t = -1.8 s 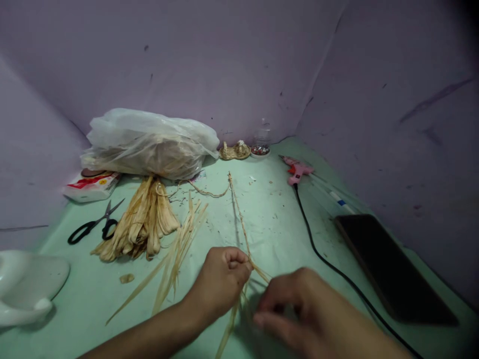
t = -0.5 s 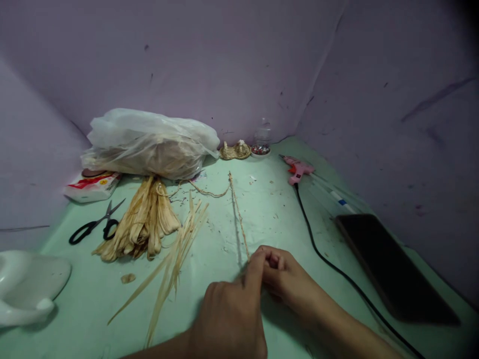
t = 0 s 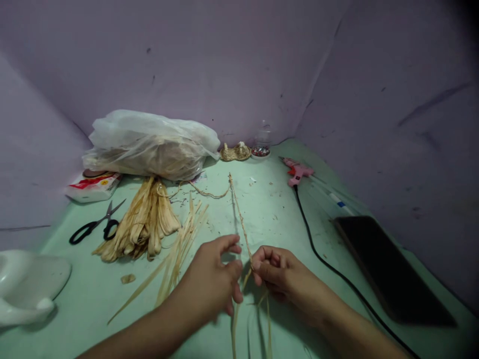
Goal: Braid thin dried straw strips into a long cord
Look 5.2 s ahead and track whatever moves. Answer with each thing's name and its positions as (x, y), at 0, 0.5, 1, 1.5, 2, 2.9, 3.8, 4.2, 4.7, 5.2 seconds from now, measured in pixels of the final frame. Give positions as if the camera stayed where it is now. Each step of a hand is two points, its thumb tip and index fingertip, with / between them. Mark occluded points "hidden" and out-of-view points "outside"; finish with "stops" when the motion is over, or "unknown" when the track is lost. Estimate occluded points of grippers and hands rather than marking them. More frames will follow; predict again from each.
left hand: (247, 274)/(247, 254) (249, 271)/(245, 284) (249, 275)/(247, 285) (254, 272)/(245, 285) (246, 271)/(240, 288) (243, 275)/(242, 289) (252, 330)/(251, 329) (242, 267)/(246, 266) (241, 279)/(239, 288) (242, 280)/(240, 296)
right hand: (250, 266)/(256, 269) (252, 269)/(255, 275) (263, 275)/(260, 283) (264, 296)/(253, 291) (265, 301)/(242, 281) (241, 275)/(242, 280) (242, 272)/(247, 277) (242, 276)/(248, 278) (247, 277)/(247, 283) (260, 303)/(251, 303)

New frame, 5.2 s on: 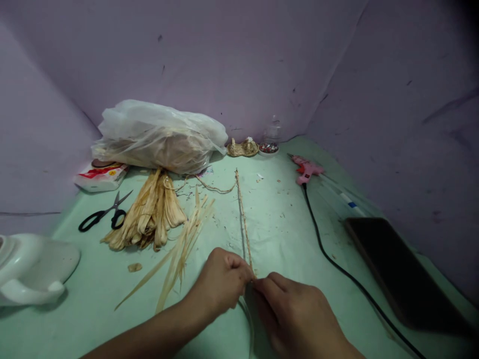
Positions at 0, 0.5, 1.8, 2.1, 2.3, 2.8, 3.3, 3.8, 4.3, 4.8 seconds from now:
left hand: (249, 274)/(247, 290) (249, 278)/(249, 285) (244, 272)/(247, 286) (244, 307)/(245, 306) (251, 319)/(253, 318) (255, 273)/(257, 274) (251, 277)/(249, 286) (252, 278)/(249, 292) stops

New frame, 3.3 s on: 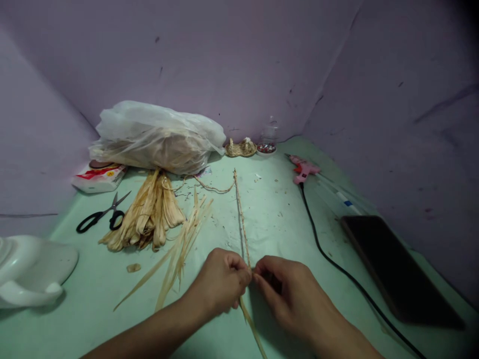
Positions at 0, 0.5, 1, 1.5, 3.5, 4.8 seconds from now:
right hand: (258, 279)/(258, 288) (261, 303)/(252, 307) (270, 269)/(268, 277) (246, 275)/(246, 272) (245, 272)/(257, 286) (245, 270)/(257, 287)

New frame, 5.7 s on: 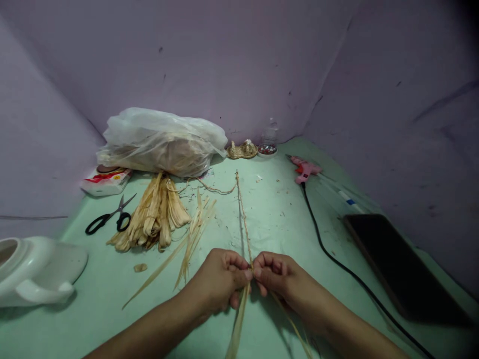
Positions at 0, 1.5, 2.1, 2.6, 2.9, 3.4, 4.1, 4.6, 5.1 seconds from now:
long dried straw strip: (239, 319) (239, 333) (238, 334) (243, 337) (244, 340) (238, 335) (236, 335) (235, 333) (241, 331)
left hand: (257, 271)/(250, 275) (260, 281)/(253, 287) (258, 274)/(253, 282) (257, 275)/(254, 285) (260, 278)/(256, 285) (252, 285)/(252, 284) (250, 285)/(252, 285) (252, 275)/(251, 282) (250, 274)/(252, 278)
right hand: (248, 271)/(256, 278) (255, 278)/(260, 279) (257, 279)/(262, 284) (277, 311)/(255, 304) (275, 314)/(253, 308) (288, 308)/(281, 289) (248, 271)/(260, 281) (249, 274)/(258, 281) (249, 275)/(258, 281)

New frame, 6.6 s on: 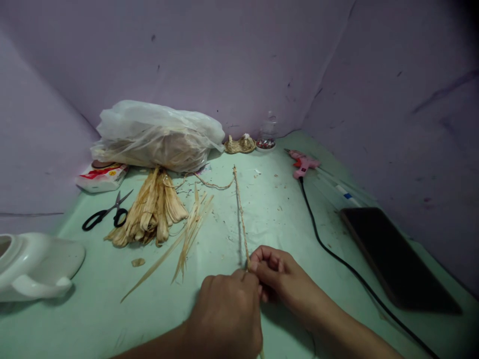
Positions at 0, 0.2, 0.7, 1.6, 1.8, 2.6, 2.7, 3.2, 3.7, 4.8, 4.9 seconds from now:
long dried straw strip: hidden (266, 321) (264, 321) (263, 327) (266, 331) hidden hidden hidden hidden hidden hidden
left hand: (256, 297)/(256, 297) (258, 314)/(252, 319) (253, 281)/(256, 283) (249, 273)/(248, 279) (246, 274)/(245, 277) (252, 276)/(250, 281) (251, 275)/(248, 280) (244, 275)/(247, 287) (245, 274)/(244, 283) (242, 316)/(241, 316) (249, 320)/(249, 320)
right hand: (244, 262)/(254, 271) (246, 261)/(255, 269) (247, 264)/(255, 271) (254, 269)/(254, 278) (255, 271)/(254, 279) (264, 331)/(263, 344) (269, 299)/(270, 310) (240, 266)/(250, 278) (245, 273)/(252, 276) (243, 270)/(247, 279) (243, 269)/(246, 278)

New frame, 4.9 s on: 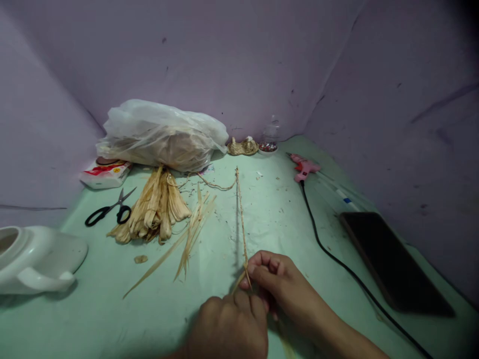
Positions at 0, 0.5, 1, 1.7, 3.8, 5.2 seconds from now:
braided straw cord: (244, 230) (245, 230) (245, 230) (245, 232) (246, 235) (248, 243)
left hand: (250, 318)/(250, 318) (252, 277)/(256, 281) (248, 273)/(245, 281) (245, 278)/(249, 287) (258, 343)/(253, 349) (250, 290)/(251, 296)
right hand: (246, 268)/(249, 276) (245, 263)/(252, 275) (248, 270)/(251, 276) (258, 300)/(254, 310) (249, 271)/(256, 283) (262, 298)/(262, 305)

